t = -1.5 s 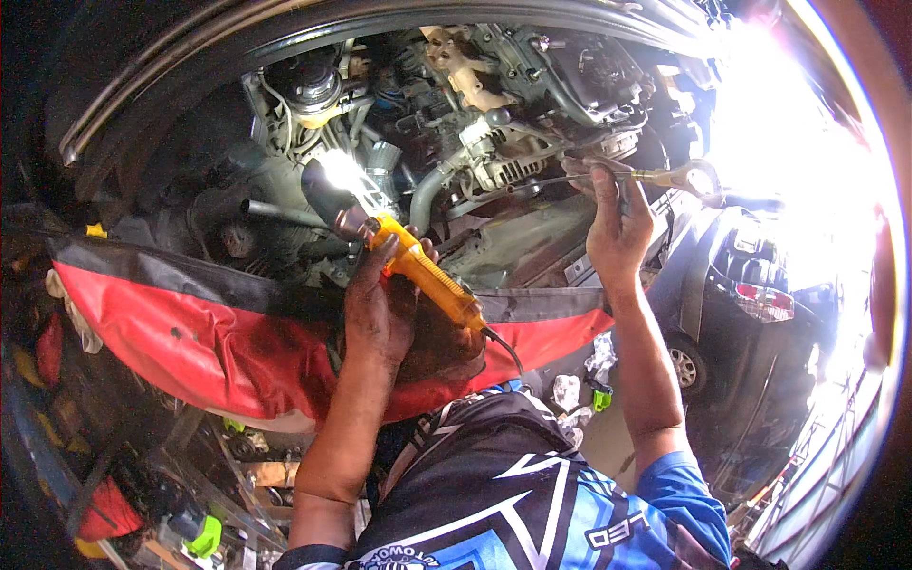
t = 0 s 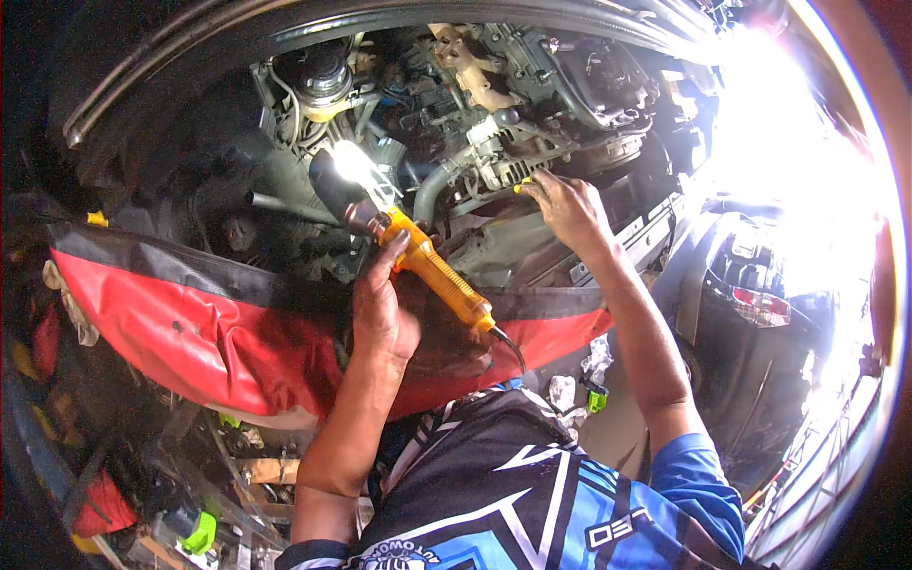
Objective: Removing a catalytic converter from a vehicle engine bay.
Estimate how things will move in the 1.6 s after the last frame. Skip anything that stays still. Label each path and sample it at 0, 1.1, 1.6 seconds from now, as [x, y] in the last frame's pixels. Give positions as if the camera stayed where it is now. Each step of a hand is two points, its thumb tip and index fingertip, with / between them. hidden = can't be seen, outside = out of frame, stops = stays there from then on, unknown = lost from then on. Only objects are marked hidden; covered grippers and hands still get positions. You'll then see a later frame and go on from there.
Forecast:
oil dipstick with yellow loop handle: [524, 187] [534, 186] [682, 175]
left hand: [400, 232]/[405, 223] [409, 233]/[412, 221] [420, 230]/[420, 217]
right hand: [528, 193]/[535, 179] [528, 189]/[523, 178] [788, 214]/[783, 196]

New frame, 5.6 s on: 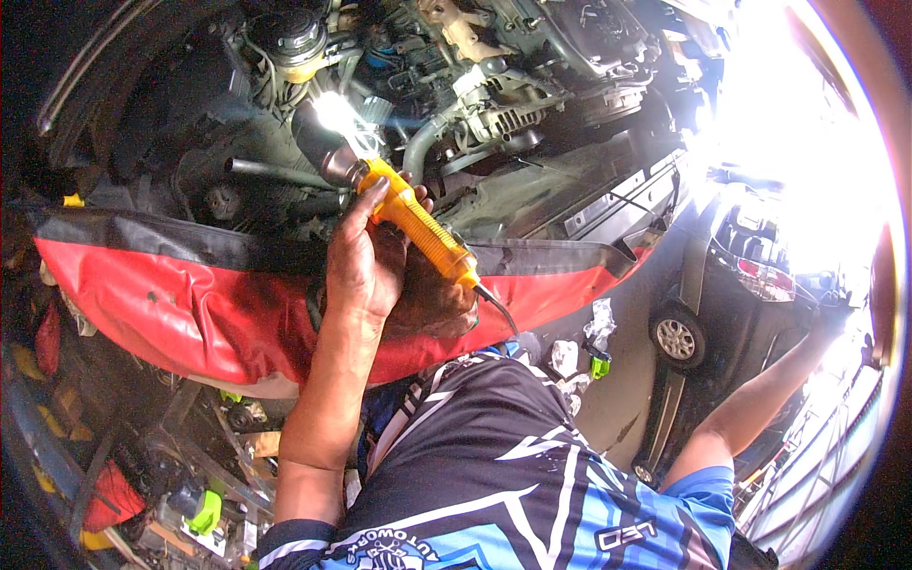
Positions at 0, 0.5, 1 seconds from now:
yellow-handled work light: [380, 187] [382, 188] [362, 200]
dirty rag: [432, 299] [431, 299] [410, 298]
left hand: [380, 180]/[390, 170] [380, 181]/[390, 170] [359, 185]/[371, 174]
right hand: [847, 301]/[846, 283] [834, 292]/[840, 288] [854, 305]/[860, 307]

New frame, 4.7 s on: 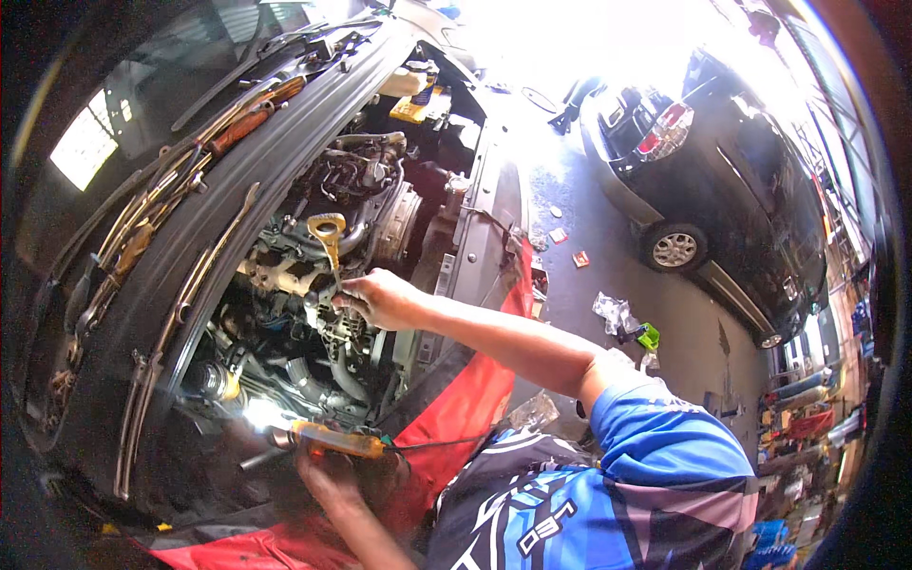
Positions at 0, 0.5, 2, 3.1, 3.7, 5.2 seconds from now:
yellow-handled work light: [306, 433] [304, 427] [307, 431] [409, 306] [429, 309] [404, 284]
oil dipstick with yellow loop handle: [331, 245] [325, 253] [352, 333] hidden [353, 333] [353, 333]
dirty rag: [373, 477] [371, 472] [382, 471] [320, 418] hidden hidden
left hand: [303, 437]/[308, 426] [296, 433]/[305, 421] [303, 431]/[308, 420] [329, 438]/[317, 437] [389, 358]/[385, 365] [365, 381]/[366, 374]
right hand: [342, 306]/[336, 299] [342, 313]/[338, 305] [360, 334]/[360, 320] [474, 344]/[459, 322] [483, 348]/[470, 328] [454, 335]/[443, 307]

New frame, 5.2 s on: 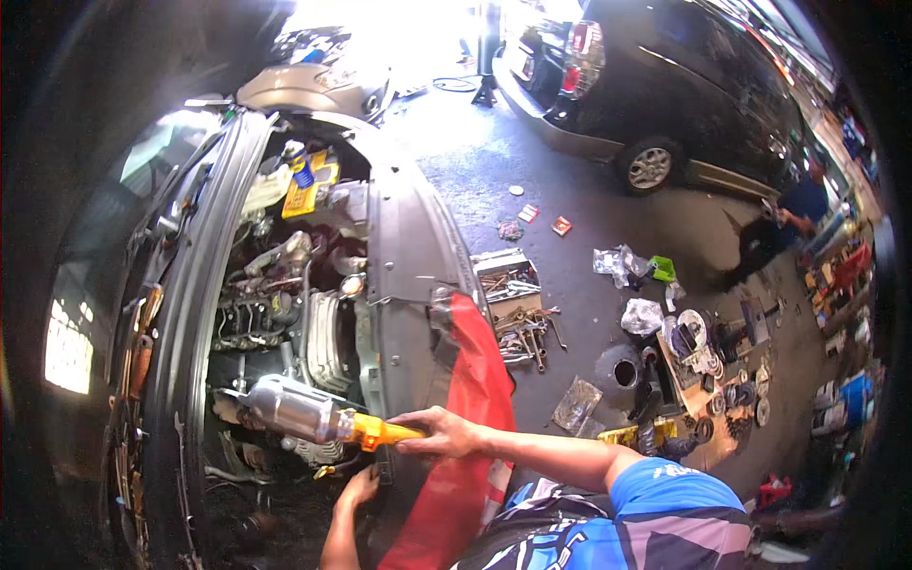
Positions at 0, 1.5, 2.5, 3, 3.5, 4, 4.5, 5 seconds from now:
yellow-handled work light: [335, 423] [359, 404] [331, 430] [345, 414] [342, 390] [250, 467] [246, 458] [268, 475]
dirty rag: hidden hidden outside outside outside [315, 568] outside outside
left hand: [378, 473]/[378, 464] [355, 542]/[328, 551] outside outside outside [356, 561]/[345, 550] outside/[376, 562] outside/[363, 553]
right hand: [401, 450]/[384, 423] [409, 429]/[396, 411] [396, 443]/[380, 432] [409, 435]/[392, 424] [400, 420]/[389, 408] [282, 465]/[275, 446] [276, 461]/[266, 448] [284, 466]/[279, 456]

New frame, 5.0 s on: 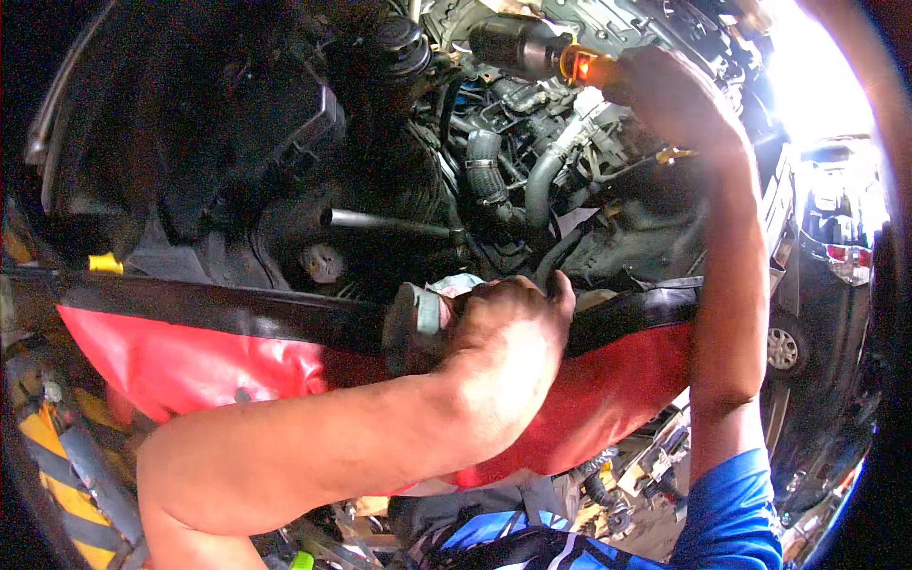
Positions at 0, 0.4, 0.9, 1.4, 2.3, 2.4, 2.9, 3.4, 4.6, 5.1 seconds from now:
yellow-handled work light: [559, 60] [553, 65] [560, 63] [559, 61] [562, 41] [567, 39] [569, 37] [560, 37] [560, 55] [564, 49]
left hand: [527, 329]/[549, 282] [530, 331]/[520, 333] [527, 346]/[521, 329] [522, 344]/[529, 311] [523, 338]/[531, 290] [521, 341]/[527, 301] [524, 330]/[530, 302] [516, 327]/[518, 295] [515, 335]/[517, 294] [521, 328]/[525, 292]
right hand: [621, 85]/[621, 73] [617, 93]/[614, 81] [624, 98]/[614, 75] [612, 81]/[617, 68] [618, 68]/[623, 65] [619, 69]/[623, 65] [622, 65]/[633, 63] [608, 64]/[617, 61] [604, 77]/[618, 79] [605, 69]/[623, 75]

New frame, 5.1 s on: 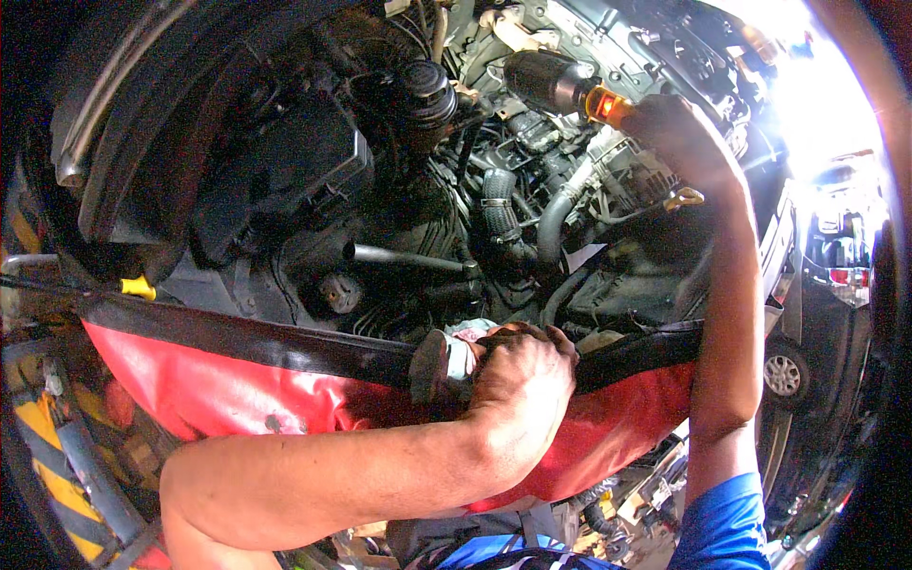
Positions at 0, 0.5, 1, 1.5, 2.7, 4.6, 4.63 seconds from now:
yellow-handled work light: [587, 97] [591, 97] [608, 100] [602, 84] [602, 136] [595, 69] [594, 67]
dirty rag: [449, 358] [447, 358] [483, 350] [442, 354] [443, 348] [459, 345] [452, 343]
left hand: [537, 365]/[543, 332] [529, 365]/[537, 328] [549, 391]/[548, 380] [520, 375]/[535, 344] [521, 370]/[540, 337] [541, 380]/[540, 369] [536, 385]/[533, 368]
right hand: [626, 118]/[642, 122] [633, 117]/[651, 127] [665, 122]/[664, 118] [633, 115]/[641, 97] [627, 136]/[648, 133] [637, 115]/[634, 93] [635, 111]/[633, 91]

